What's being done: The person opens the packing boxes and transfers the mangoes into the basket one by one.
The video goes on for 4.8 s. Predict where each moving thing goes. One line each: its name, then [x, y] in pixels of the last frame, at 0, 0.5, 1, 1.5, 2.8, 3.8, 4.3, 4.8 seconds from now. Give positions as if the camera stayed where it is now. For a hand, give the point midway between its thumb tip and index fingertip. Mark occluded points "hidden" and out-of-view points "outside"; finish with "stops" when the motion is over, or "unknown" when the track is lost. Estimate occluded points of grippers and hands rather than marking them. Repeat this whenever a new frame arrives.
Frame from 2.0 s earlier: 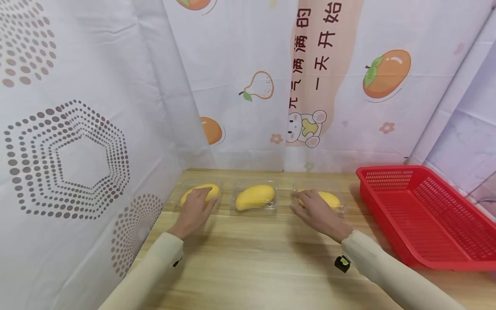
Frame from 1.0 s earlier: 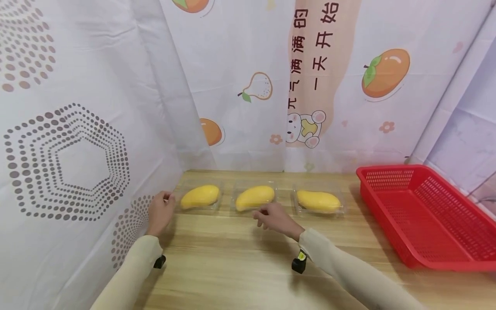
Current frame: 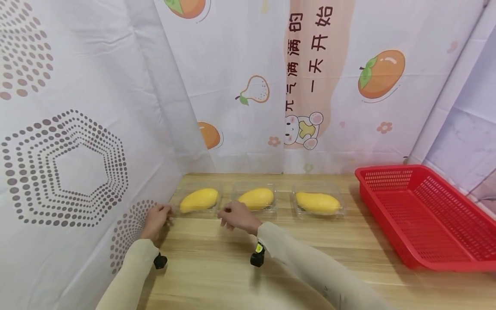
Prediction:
left hand: [167, 208] [169, 210] [171, 211] [170, 214] [167, 218] [165, 219] [167, 217] [171, 218]
right hand: [215, 219] [196, 209] [198, 215] [177, 219] [169, 219] [168, 213] [170, 207] [171, 212]

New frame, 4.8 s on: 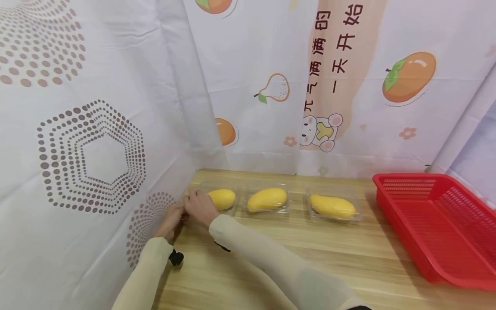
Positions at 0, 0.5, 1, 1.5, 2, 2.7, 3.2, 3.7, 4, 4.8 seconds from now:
right hand: [185, 205] [200, 209] [209, 211] [211, 207] [212, 190] [224, 169] [231, 172] [235, 185] [234, 187] [233, 190]

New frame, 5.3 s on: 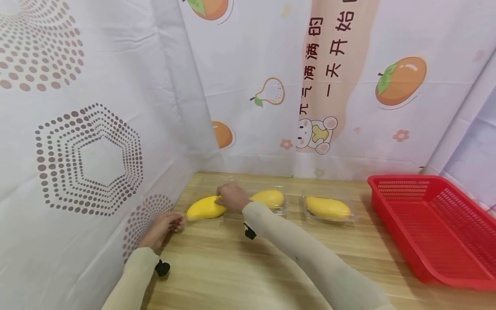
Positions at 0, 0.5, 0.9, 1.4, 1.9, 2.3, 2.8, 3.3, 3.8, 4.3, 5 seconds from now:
yellow mango: [207, 208] [206, 208] [205, 208] [204, 209] [205, 209] [204, 206] [204, 202] [208, 199] [214, 197] [220, 195] [231, 191]
right hand: [214, 201] [211, 209] [209, 208] [209, 210] [210, 213] [208, 208] [209, 204] [213, 202] [220, 199] [227, 198] [238, 196]

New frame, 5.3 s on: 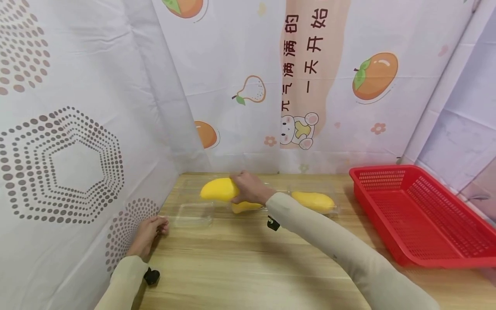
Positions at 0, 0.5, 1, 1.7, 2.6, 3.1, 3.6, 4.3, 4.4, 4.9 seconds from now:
yellow mango: [221, 189] [229, 187] [239, 186] [246, 185] [262, 184] [274, 183] [284, 181] [298, 179] [299, 179] [307, 178]
right hand: [228, 194] [235, 190] [246, 189] [254, 187] [269, 187] [281, 187] [292, 187] [306, 184] [308, 184] [315, 183]

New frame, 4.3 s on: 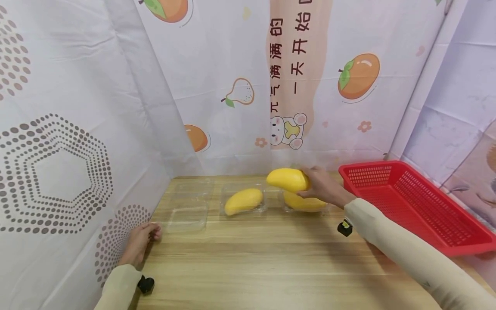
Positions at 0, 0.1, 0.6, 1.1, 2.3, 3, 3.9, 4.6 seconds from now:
yellow mango: [288, 179] [290, 179] [297, 177] [306, 175] [329, 170] [350, 170] [372, 175] [376, 182]
right hand: [296, 184] [298, 184] [305, 182] [314, 182] [339, 177] [359, 178] [384, 183] [389, 191]

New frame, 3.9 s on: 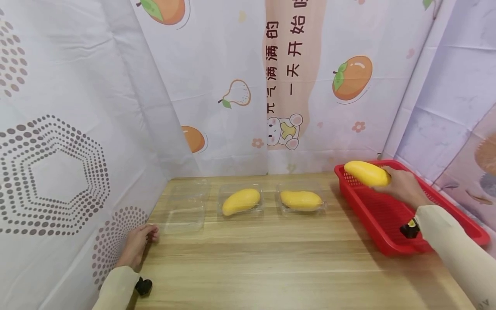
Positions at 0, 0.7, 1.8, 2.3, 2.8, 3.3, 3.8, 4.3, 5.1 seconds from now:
yellow mango: [367, 174] [370, 180] [371, 189] [371, 192] [371, 191] stops
right hand: [378, 181] [382, 189] [382, 196] [381, 199] [383, 196] [381, 189] [366, 179] [344, 179] [314, 185]

